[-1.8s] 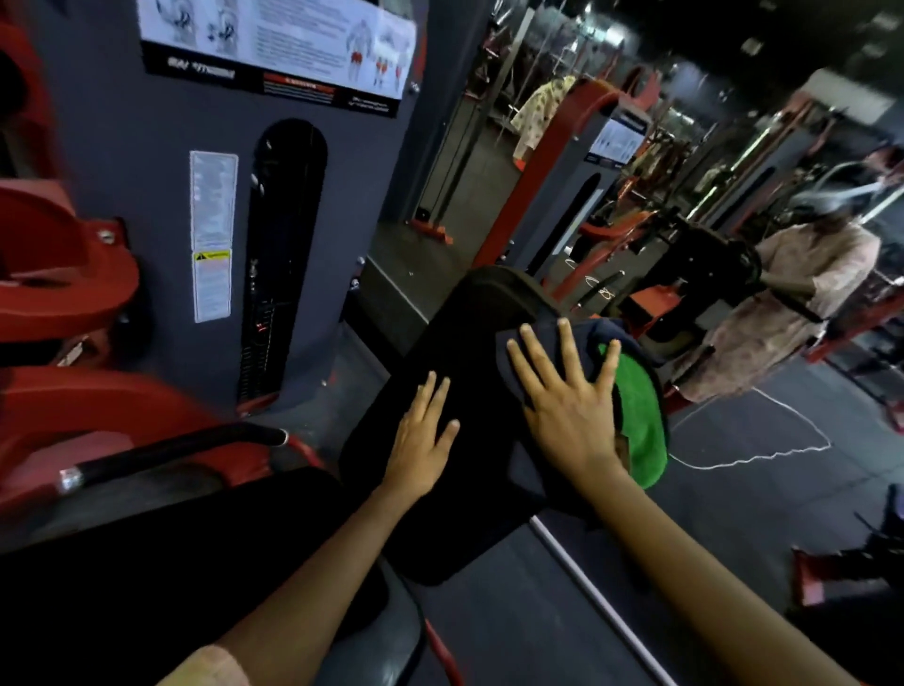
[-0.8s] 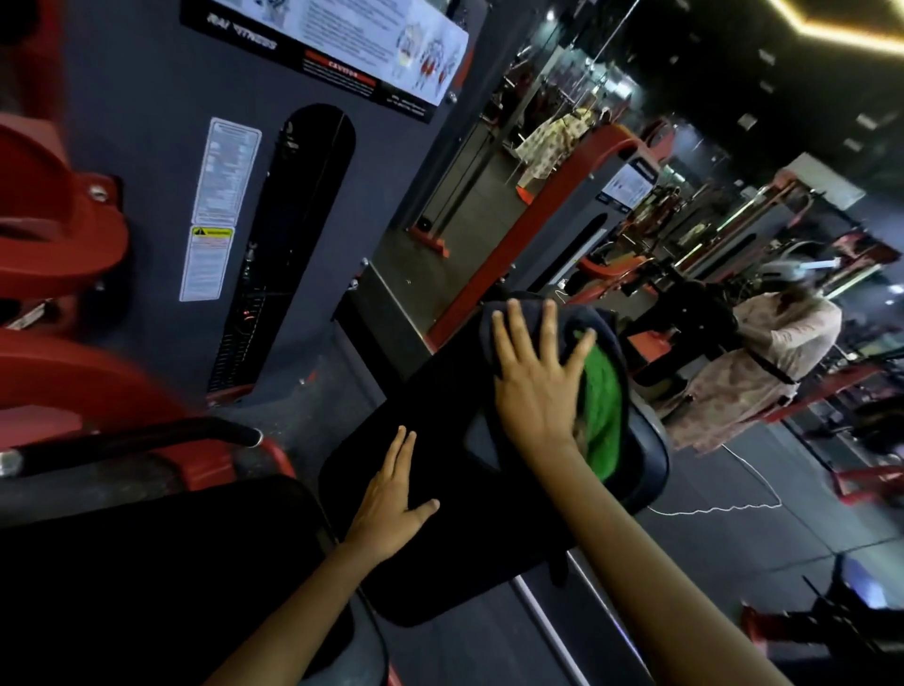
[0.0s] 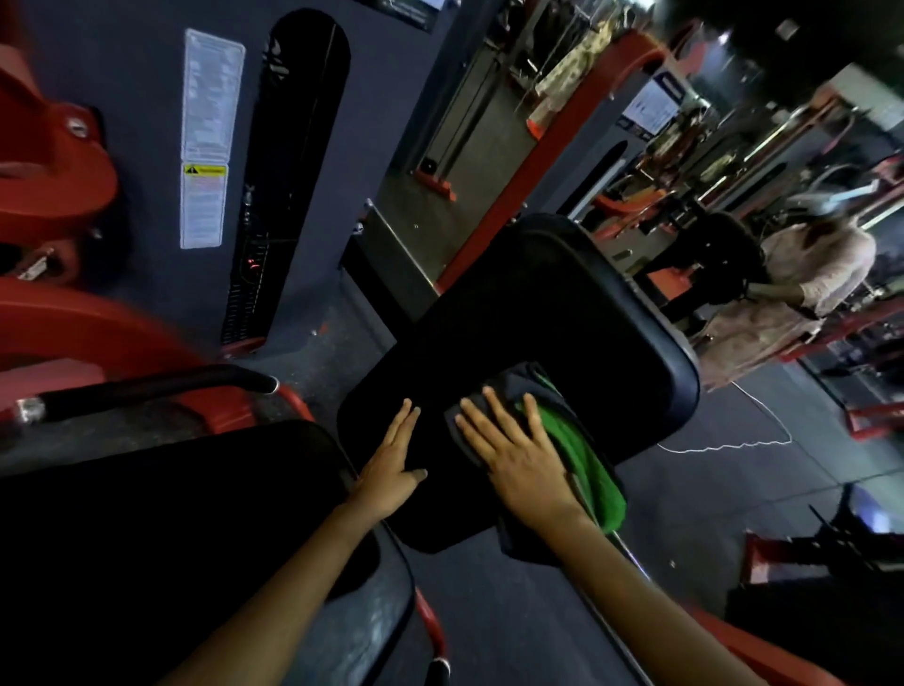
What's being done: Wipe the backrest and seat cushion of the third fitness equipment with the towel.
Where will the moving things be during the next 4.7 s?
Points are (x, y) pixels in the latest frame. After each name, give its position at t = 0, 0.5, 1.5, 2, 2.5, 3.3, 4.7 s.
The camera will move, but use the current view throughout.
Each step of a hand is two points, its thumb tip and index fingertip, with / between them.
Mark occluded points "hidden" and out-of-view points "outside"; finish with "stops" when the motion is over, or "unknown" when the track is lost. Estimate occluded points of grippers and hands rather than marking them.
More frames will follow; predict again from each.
navy and green towel: (544, 455) (584, 475) (526, 497) (485, 515) (468, 530) (445, 485) (420, 428)
left hand: (425, 473)/(418, 405) (410, 479)/(417, 411) (368, 473)/(409, 406) (353, 465)/(408, 409) (351, 474)/(404, 413) (354, 467)/(396, 407) (328, 445)/(347, 395)
right hand: (510, 461)/(486, 414) (547, 473)/(515, 423) (497, 509)/(464, 465) (445, 523)/(414, 485) (417, 556)/(385, 530) (387, 502)/(363, 469) (378, 435)/(367, 404)

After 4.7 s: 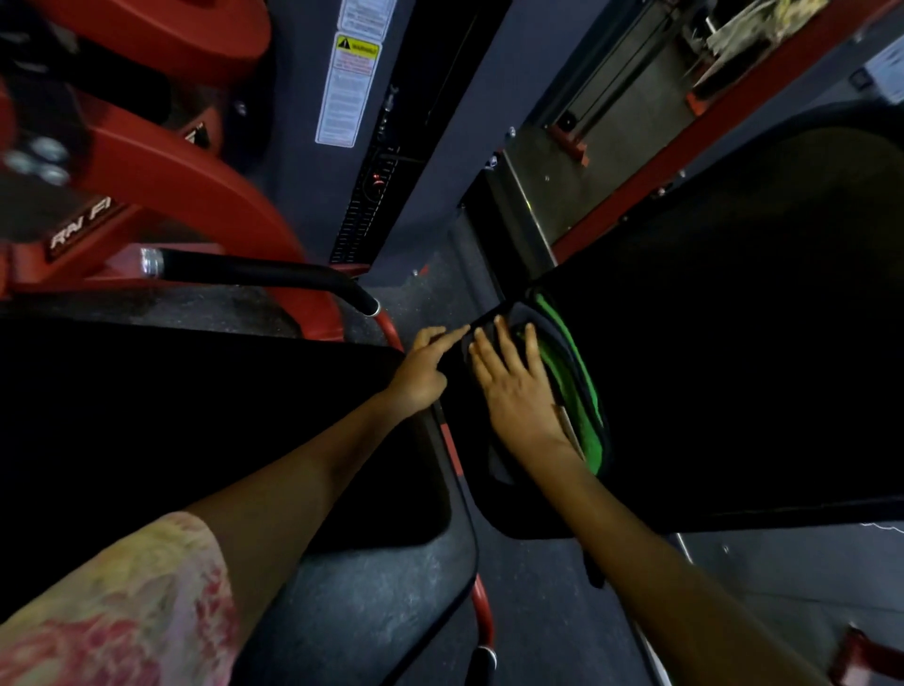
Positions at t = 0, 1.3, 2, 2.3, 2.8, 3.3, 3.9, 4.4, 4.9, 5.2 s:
navy and green towel: (540, 389) (563, 456) (616, 479) (767, 446) outside outside outside outside (807, 534) (852, 517)
left hand: (425, 380)/(456, 331) (422, 387)/(445, 340) (461, 423)/(460, 373) (520, 427)/(511, 367) (634, 377)/(609, 305) (857, 282)/outside (894, 226)/outside outside outside outside
right hand: (489, 383)/(480, 344) (510, 452)/(499, 407) (546, 476)/(518, 425) (686, 414)/(661, 345) (816, 436)/(795, 369) outside outside outside (875, 528)/outside outside

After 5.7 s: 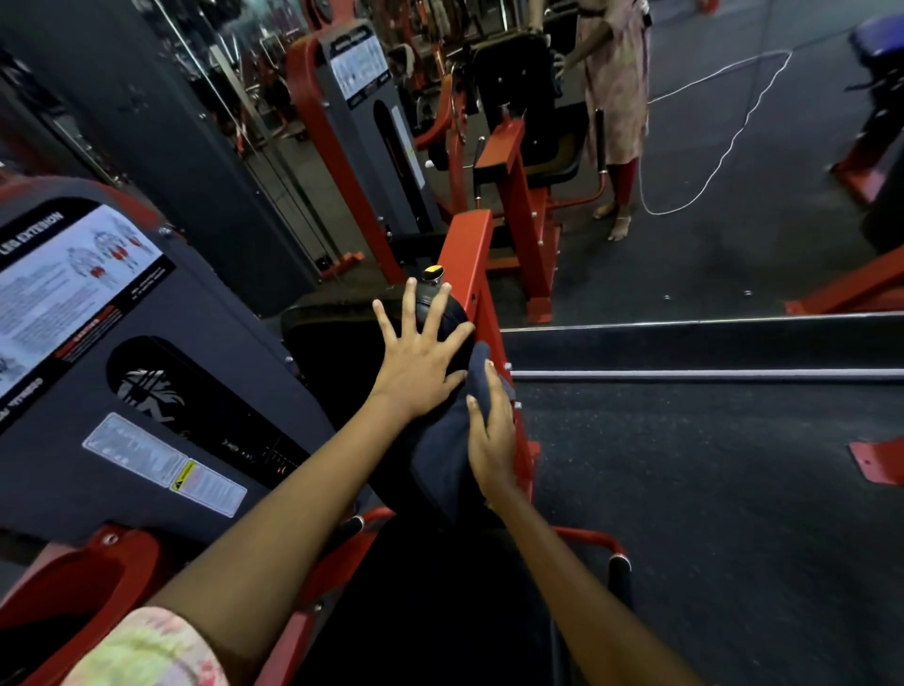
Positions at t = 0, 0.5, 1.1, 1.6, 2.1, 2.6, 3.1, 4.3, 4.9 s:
navy and green towel: (455, 438) (464, 468) (484, 523) (490, 540) (487, 500) (448, 375) (441, 315) (374, 301) (330, 308)
left hand: (463, 371)/(464, 316) (430, 407)/(464, 351) (440, 440)/(475, 392) (446, 435)/(478, 394) (456, 437)/(484, 396) (392, 352)/(405, 286) (341, 334)/(330, 279) (314, 363)/(285, 325) (325, 406)/(303, 373)
right hand: (469, 401)/(485, 367) (478, 430)/(497, 405) (493, 479)/(509, 452) (507, 492)/(514, 472) (494, 457)/(503, 432) (455, 341)/(459, 300) (370, 304)/(344, 275) (319, 321)/(285, 299) (282, 358)/(265, 338)

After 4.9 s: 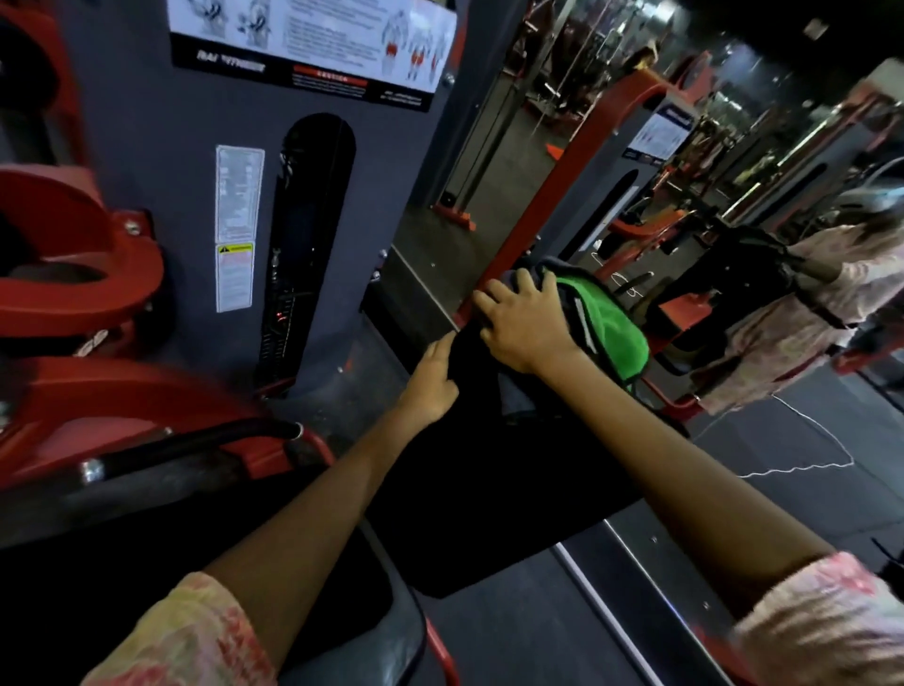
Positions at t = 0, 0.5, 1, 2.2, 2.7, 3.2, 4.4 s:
navy and green towel: (558, 337) (535, 339) (497, 380) (407, 489) (488, 495) (605, 423) (324, 662)
left hand: (442, 380)/(451, 332) (414, 424)/(416, 368) (381, 467)/(380, 411) (331, 516)/(336, 510) (400, 552)/(399, 513) (447, 509)/(437, 468) (301, 566)/(301, 584)
right hand: (477, 321)/(477, 285) (459, 336)/(470, 281) (445, 391)/(451, 335) (364, 514)/(344, 478) (460, 536)/(438, 476) (539, 447)/(532, 376) (376, 607)/(363, 572)

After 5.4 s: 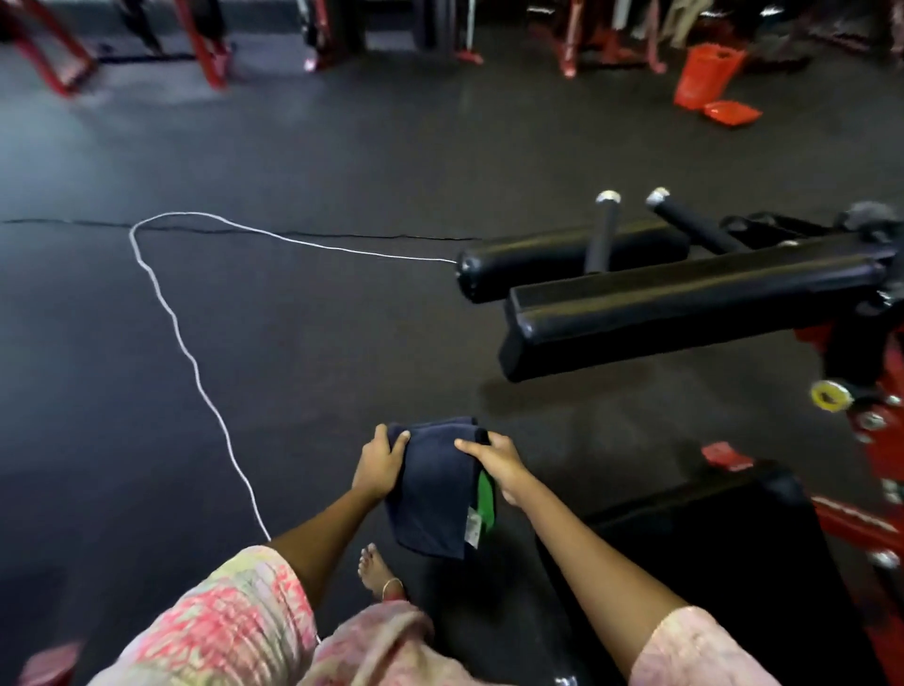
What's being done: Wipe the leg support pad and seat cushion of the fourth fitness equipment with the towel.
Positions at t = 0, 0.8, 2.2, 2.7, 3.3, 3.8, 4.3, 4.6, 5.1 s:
navy and green towel: (438, 485) (211, 309) outside outside outside outside outside outside outside
left hand: (407, 433)/(398, 443) (160, 288)/(152, 285) outside outside outside outside outside outside outside
right hand: (458, 447)/(461, 442) (223, 271)/(220, 276) outside outside outside outside outside outside outside

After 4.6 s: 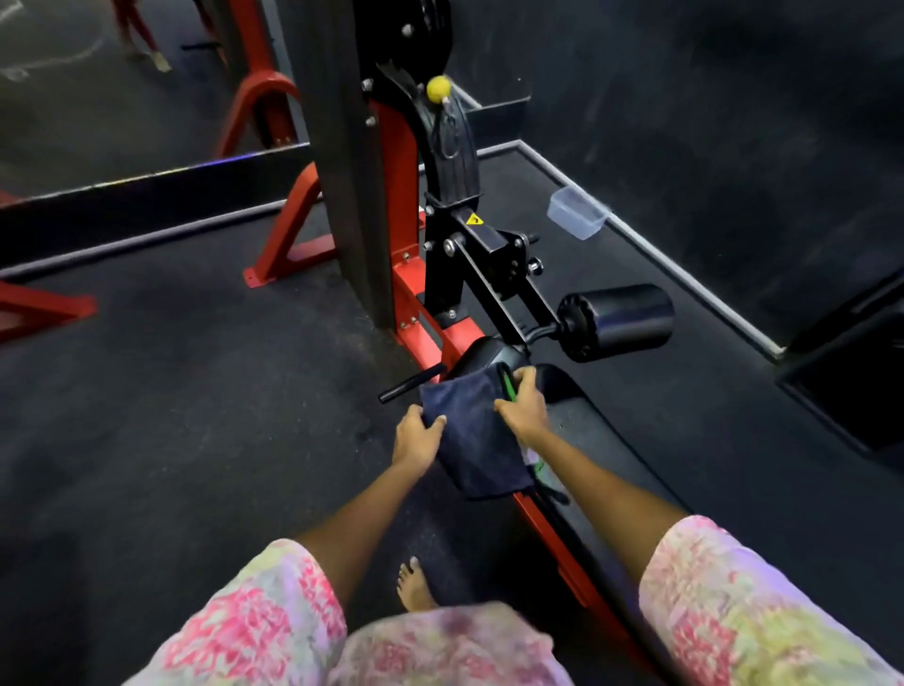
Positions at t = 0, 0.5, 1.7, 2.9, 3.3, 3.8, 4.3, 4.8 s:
navy and green towel: (477, 431) (479, 414) (487, 400) (503, 380) (510, 376) (512, 378) (510, 384) (511, 393)
left hand: (441, 420)/(431, 425) (439, 423)/(435, 427) (455, 422)/(406, 401) (462, 430)/(407, 390) (479, 446)/(417, 399) (496, 461)/(433, 420) (471, 451)/(412, 403) (479, 455)/(415, 403)
right hand: (499, 407)/(512, 386) (442, 427)/(438, 405) (459, 410)/(447, 401) (452, 369)/(453, 348) (468, 358)/(467, 339) (481, 362)/(492, 327) (481, 366)/(486, 349) (490, 383)/(489, 364)

